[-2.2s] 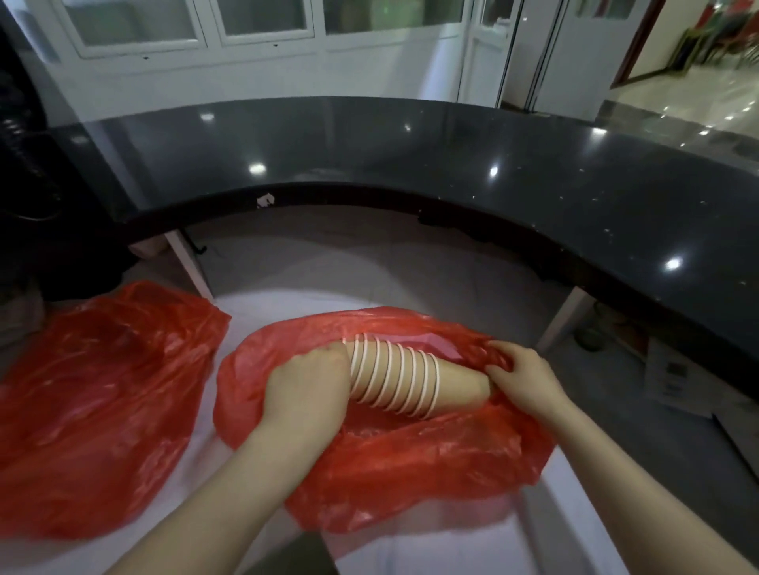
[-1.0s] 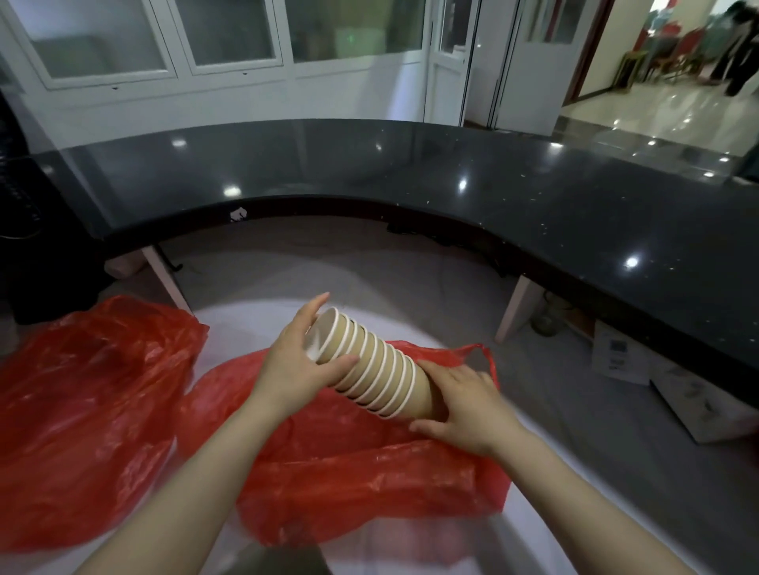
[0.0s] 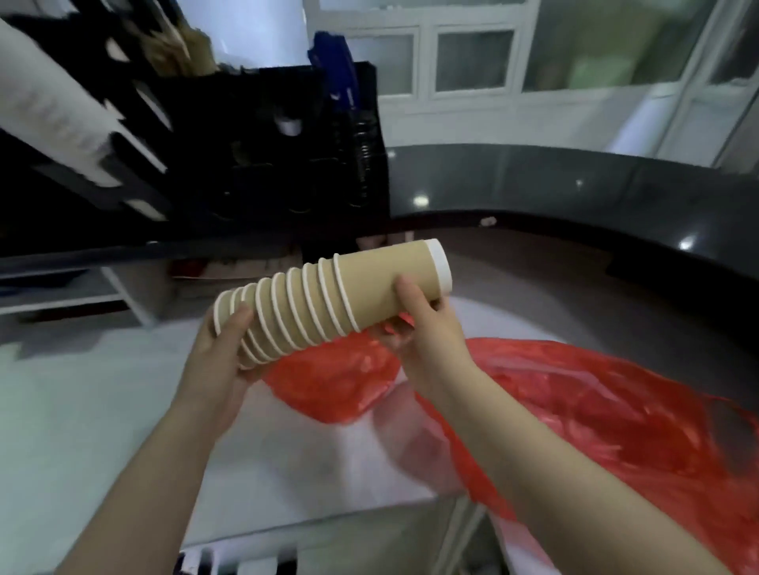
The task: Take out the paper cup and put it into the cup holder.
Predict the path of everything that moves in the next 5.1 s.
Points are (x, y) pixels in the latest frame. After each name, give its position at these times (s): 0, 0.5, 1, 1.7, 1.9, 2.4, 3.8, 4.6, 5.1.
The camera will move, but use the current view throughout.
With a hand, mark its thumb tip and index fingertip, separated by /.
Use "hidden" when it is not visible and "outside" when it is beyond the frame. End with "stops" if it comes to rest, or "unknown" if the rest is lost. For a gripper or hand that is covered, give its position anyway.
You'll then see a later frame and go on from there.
stack of brown paper cups: (332, 299) outside outside outside outside outside outside outside outside
left hand: (244, 304)/(247, 286) outside outside outside outside outside outside outside outside
right hand: (387, 279)/(398, 276) outside outside outside outside outside outside outside outside

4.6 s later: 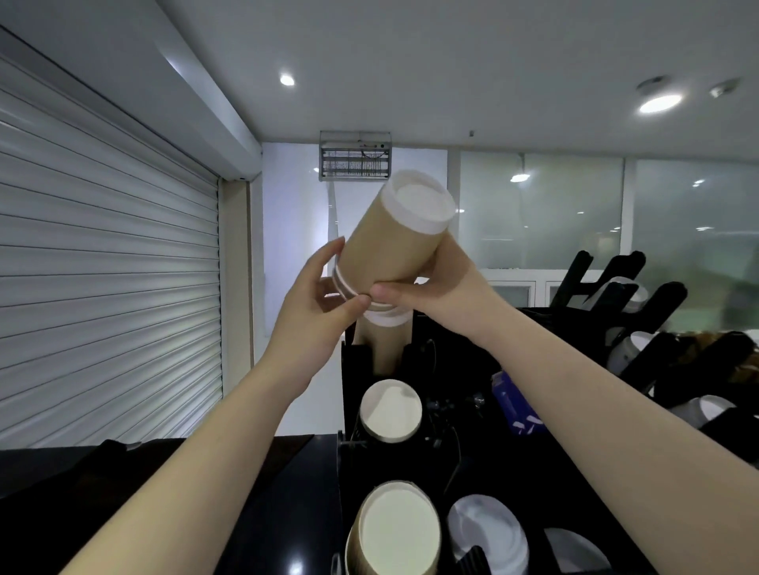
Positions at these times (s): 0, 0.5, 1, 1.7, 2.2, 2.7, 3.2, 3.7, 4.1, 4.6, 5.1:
stack of brown paper cups: (391, 243) (405, 199) (374, 248) (376, 281) (376, 281) (376, 281) (376, 281) (376, 281) (376, 281) hidden hidden
short stack of brown paper cups: (385, 338) (385, 338) (385, 338) (385, 338) (386, 320) (379, 324) (372, 309) (396, 250) (406, 210) (377, 252) (374, 268)
left hand: (365, 297)/(347, 239) (340, 295)/(327, 237) (343, 310)/(375, 247) (349, 322)/(359, 272) (367, 337)/(374, 354) (355, 300)/(351, 359) (347, 285)/(352, 350) (347, 244)/(355, 275) (337, 264)/(343, 262) (352, 302)/(370, 266) (353, 303)/(365, 270)
right hand: (371, 290)/(394, 236) (401, 211)/(424, 150) (365, 242)/(373, 209) (399, 253)/(394, 254) (393, 360)/(389, 353) (391, 358)/(394, 355) (381, 359)/(386, 349) (378, 286)/(388, 242) (398, 230)/(421, 153) (372, 256)/(375, 205) (381, 276)/(377, 224)

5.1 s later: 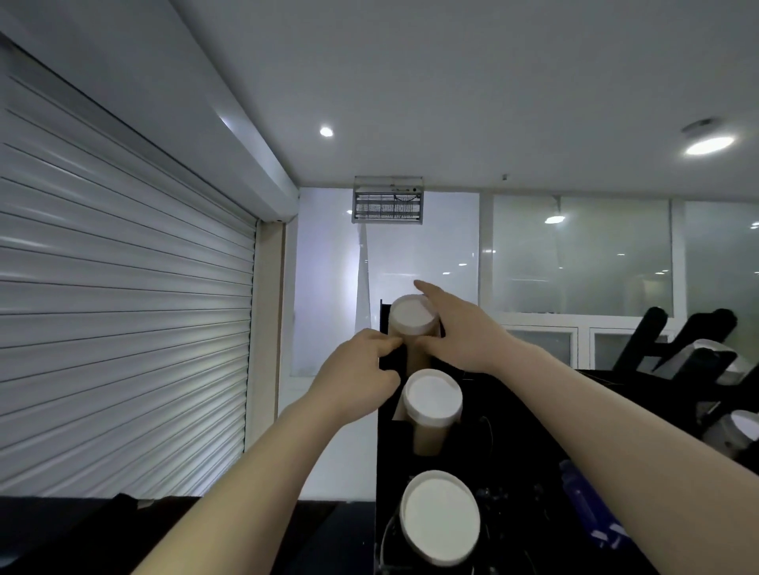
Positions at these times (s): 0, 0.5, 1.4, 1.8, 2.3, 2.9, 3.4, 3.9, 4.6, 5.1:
short stack of brown paper cups: (413, 328) (418, 341) (422, 346) (422, 346) (422, 346) (422, 346) (422, 346) (422, 346) hidden hidden
brown paper cup: (429, 409) (429, 409) (429, 409) (429, 409) (431, 407) (428, 398) (414, 344) (442, 292) (416, 339) (418, 337)
left hand: (388, 368)/(402, 329) (387, 378)/(403, 330) (383, 381)/(400, 331) (393, 401)/(399, 414) (407, 404)/(409, 432) (405, 389)/(400, 431) (376, 330)/(379, 350) (349, 333)/(364, 321) (359, 371)/(382, 333) (365, 381)/(381, 335)
right hand: (419, 336)/(416, 278) (454, 349)/(417, 341) (414, 417)/(409, 351) (425, 371)/(448, 399) (442, 355)/(425, 396) (436, 366)/(438, 408) (443, 263)/(409, 304) (442, 314)/(451, 236) (419, 360)/(406, 313) (415, 366)/(424, 338)

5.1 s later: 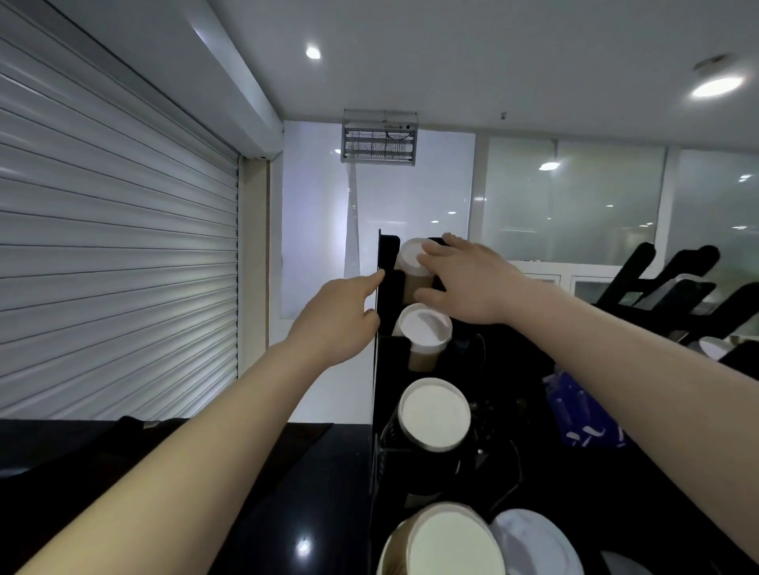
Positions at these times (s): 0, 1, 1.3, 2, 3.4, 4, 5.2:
stack of white paper cups: hidden outside outside outside outside outside (719, 245)
left hand: (366, 306)/(382, 263) (468, 511)/(468, 379) outside outside outside outside (756, 335)/(736, 343)
right hand: (415, 292)/(423, 268) outside/(502, 466) outside outside outside outside (726, 272)/(720, 238)

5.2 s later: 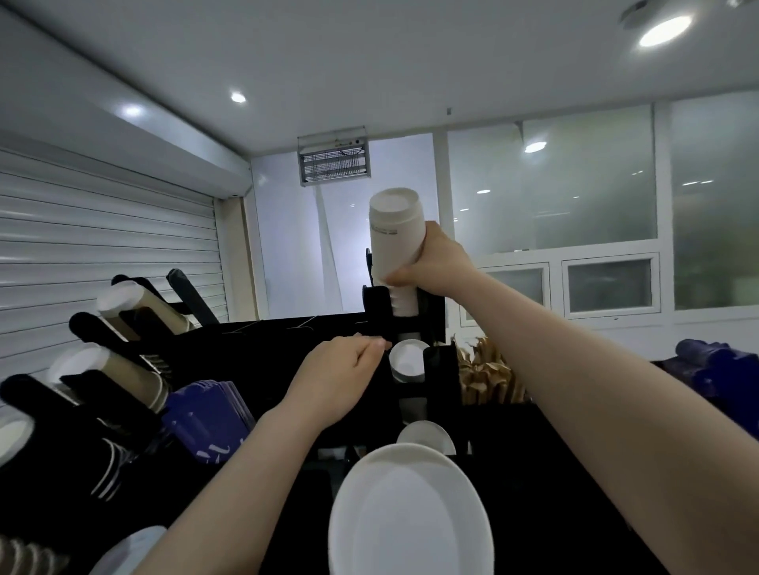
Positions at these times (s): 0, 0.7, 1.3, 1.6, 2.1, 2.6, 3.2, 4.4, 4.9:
stack of white paper cups: (397, 243) (397, 271) (403, 270) stops
short stack of white paper cups: (410, 516) (410, 516) (410, 516) (410, 516) (428, 505) (425, 504) (418, 499) (429, 271) (396, 298)
left hand: (376, 337)/(392, 344) (380, 338)/(376, 359) (320, 375)/(320, 328) (345, 524)/(354, 473) outside/(385, 521) outside/(384, 515) outside/(366, 505) (371, 382)/(306, 301) (384, 410)/(367, 344)
right hand: (385, 272)/(411, 235) (388, 274)/(395, 246) (446, 345)/(414, 314) (476, 573)/(441, 463) outside/(434, 509) outside/(437, 519) outside/(434, 496) (422, 287)/(469, 180) (377, 296)/(398, 236)

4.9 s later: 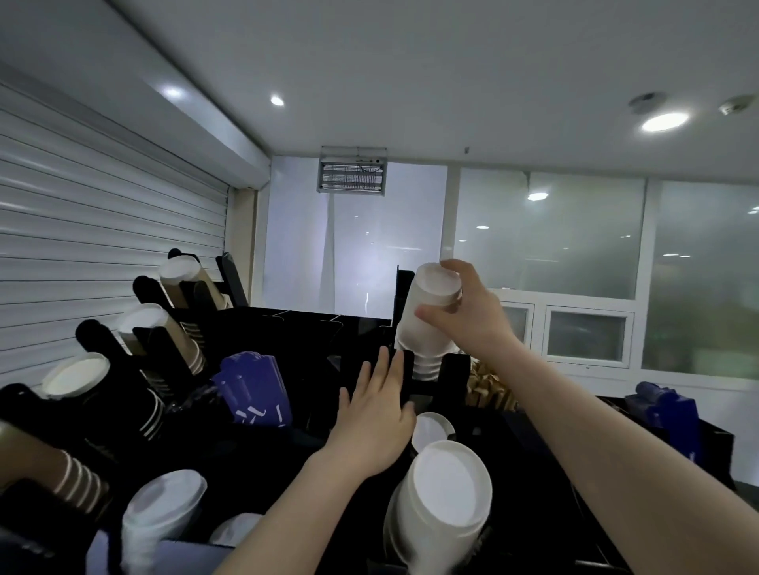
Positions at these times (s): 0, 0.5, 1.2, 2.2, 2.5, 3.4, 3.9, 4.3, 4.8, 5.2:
short stack of white paper cups: (429, 311) (426, 349) (423, 343) stops
short stack of white paper cups: (441, 504) (441, 504) (441, 504) (428, 495) (436, 491) (437, 493) (454, 486) (484, 432) (478, 367) (434, 389)
left hand: (407, 397)/(399, 343) (403, 401)/(388, 346) (389, 486)/(388, 466) outside/(405, 500) outside/(410, 487) (410, 495)/(412, 520) (430, 470)/(421, 512) (429, 407)/(445, 427) (420, 381)/(434, 364) (388, 406)/(387, 368)
right hand: (416, 307)/(439, 262) (447, 362)/(424, 343) (464, 529)/(471, 485) outside/(445, 517) outside/(456, 512) outside/(445, 541) outside/(434, 516) (458, 514)/(492, 396) (472, 386)/(505, 312) (420, 403)/(439, 341)

